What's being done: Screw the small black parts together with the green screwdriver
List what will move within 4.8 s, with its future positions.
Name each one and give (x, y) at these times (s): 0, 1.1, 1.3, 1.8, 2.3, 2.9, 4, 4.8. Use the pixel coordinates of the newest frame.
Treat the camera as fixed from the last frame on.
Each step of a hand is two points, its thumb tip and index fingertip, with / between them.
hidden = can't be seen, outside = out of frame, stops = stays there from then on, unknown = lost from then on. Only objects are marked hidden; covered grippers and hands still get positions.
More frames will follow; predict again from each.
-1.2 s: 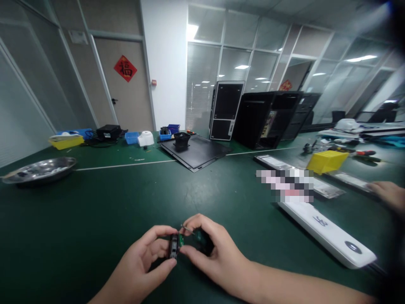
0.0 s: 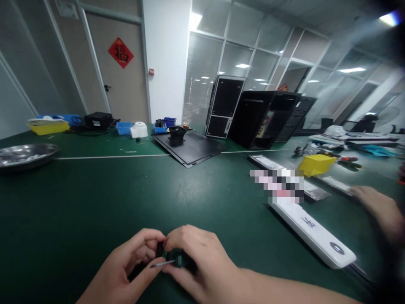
green-handled screwdriver: (179, 261) (186, 239) (184, 240) (182, 231) (180, 242) stops
small black plastic housing: (160, 250) (157, 236) (156, 236) (158, 237) (154, 237) (147, 240) stops
small green circuit board: (165, 254) hidden hidden (154, 240) (151, 234) (145, 238) stops
left hand: (165, 258)/(169, 241) (159, 244)/(165, 225) (156, 244)/(164, 225) (155, 242)/(168, 227) (149, 229)/(162, 229) (156, 236)/(164, 229) (153, 241)/(161, 231) (156, 241)/(161, 235)
right hand: (166, 268)/(165, 260) (174, 244)/(169, 244) (172, 247)/(166, 247) (176, 232)/(167, 230) (172, 243)/(156, 234) (171, 244)/(154, 234) (173, 248)/(154, 238) (173, 248)/(155, 238)

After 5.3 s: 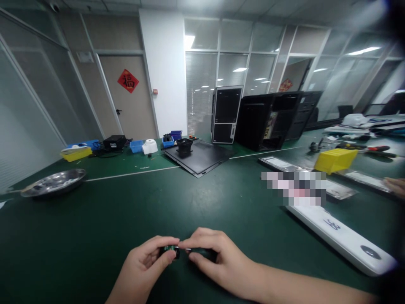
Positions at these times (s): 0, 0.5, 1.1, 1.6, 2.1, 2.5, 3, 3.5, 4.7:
green-handled screwdriver: (198, 252) (198, 252) (198, 253) (196, 248) (199, 243) (200, 251) stops
small black plastic housing: (171, 252) (172, 252) (173, 253) (167, 245) (168, 246) (171, 247) (172, 244) (175, 242) (172, 251)
small green circuit board: (170, 248) (170, 249) (170, 249) (164, 242) (165, 242) (173, 247) (170, 245) (171, 244) (170, 248)
left hand: (176, 250)/(181, 243) (178, 253)/(181, 246) (178, 254)/(179, 244) (170, 245)/(172, 236) (175, 245)/(174, 235) (178, 250)/(177, 242) (179, 250)/(176, 233) (176, 249)/(178, 230) (176, 252)/(180, 244)
right hand: (190, 256)/(175, 246) (192, 257)/(176, 250) (191, 256)/(176, 248) (191, 251)/(177, 242) (194, 246)/(180, 235) (192, 256)/(176, 244) (192, 258)/(176, 246) stops

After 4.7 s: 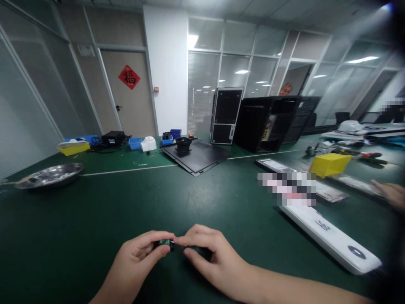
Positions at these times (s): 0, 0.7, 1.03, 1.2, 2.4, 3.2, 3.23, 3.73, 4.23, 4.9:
green-handled screwdriver: (194, 249) (195, 242) (196, 240) (196, 250) (195, 231) (206, 229) (206, 228) (202, 240) (202, 244) (211, 228)
small black plastic housing: (166, 245) (176, 267) (175, 266) (176, 269) (164, 240) (166, 241) (165, 241) (166, 246) (169, 250) (175, 253)
small green circuit board: (165, 242) (177, 253) (182, 258) (183, 260) (181, 238) (190, 234) (191, 234) (185, 246) (185, 248) (195, 231)
left hand: (170, 246)/(175, 239) (176, 263)/(188, 266) (169, 252)/(182, 249) (175, 260)/(177, 256) (171, 248)/(172, 231) (171, 250)/(171, 232) (171, 251)/(171, 233) (172, 255)/(174, 236) (174, 264)/(175, 241) (178, 267)/(178, 240)
right hand: (187, 252)/(172, 242) (188, 242)/(175, 234) (191, 247)/(180, 238) (191, 262)/(183, 250) (184, 247)/(185, 235) (189, 242)/(194, 233) (190, 242)/(195, 233) (187, 253)/(192, 242) (187, 255)/(190, 245) (195, 237)/(200, 228)

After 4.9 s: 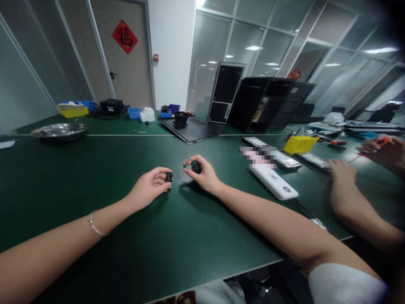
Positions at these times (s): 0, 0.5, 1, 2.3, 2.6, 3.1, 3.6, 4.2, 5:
green-handled screwdriver: (195, 165) (198, 164) hidden (202, 168) (201, 170) (204, 168) (183, 166) (163, 173) (159, 176)
small black plastic housing: (169, 177) (165, 182) hidden (159, 179) (159, 180) (159, 179) (148, 172) stops
small green circuit board: (184, 166) (187, 163) hidden (189, 167) (189, 170) (192, 166) (171, 165) (151, 173) hidden
left hand: (171, 183)/(172, 173) (163, 186)/(169, 178) unknown

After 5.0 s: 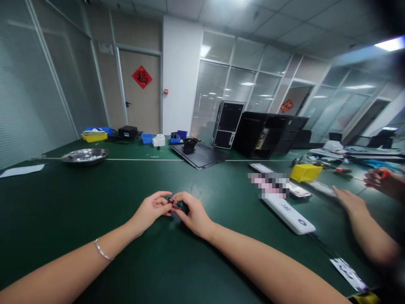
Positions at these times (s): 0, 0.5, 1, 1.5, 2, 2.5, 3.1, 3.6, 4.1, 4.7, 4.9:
left hand: (175, 205)/(174, 197) (172, 202)/(174, 197) (167, 196)/(172, 191) (168, 201)/(172, 197) (170, 202)/(173, 198) (170, 203)/(172, 198) (170, 203)/(171, 198) (170, 204)/(171, 198) (169, 196)/(172, 199) stops
right hand: (175, 208)/(173, 206) (179, 201)/(178, 199) (177, 203)/(169, 194) (176, 206)/(167, 198) (177, 208)/(168, 199) (177, 209)/(168, 199) (178, 210)/(171, 199) (177, 207)/(173, 205) (177, 209)/(171, 206) (177, 208)/(174, 202) (177, 209)/(174, 201)

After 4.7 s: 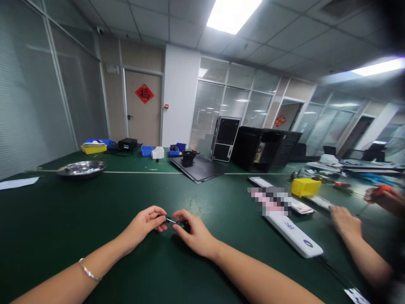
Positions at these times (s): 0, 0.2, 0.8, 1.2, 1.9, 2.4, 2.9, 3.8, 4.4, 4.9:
small black plastic housing: (162, 220) (163, 220) (155, 211) (162, 209) (163, 213) (163, 218) (163, 216) (172, 237) (171, 226) (171, 229)
small green circuit board: hidden hidden hidden hidden (161, 211) (163, 215) (168, 222) (177, 234) (177, 222) (174, 227)
left hand: (168, 216)/(167, 217) (169, 216)/(168, 216) (165, 213)/(159, 211) (167, 212)/(164, 208) (163, 213)/(167, 208) (166, 219)/(171, 213) (165, 215)/(169, 212) (176, 245)/(172, 234) (173, 237)/(175, 220) (175, 239)/(177, 223)
right hand: (175, 228)/(172, 220) (175, 229)/(172, 220) (174, 229)/(170, 221) (175, 229)/(169, 225) (178, 221)/(173, 215) (176, 225)/(168, 219) (177, 222)/(170, 217) (182, 231)/(179, 222) (177, 227)/(181, 219) (174, 233)/(178, 224)

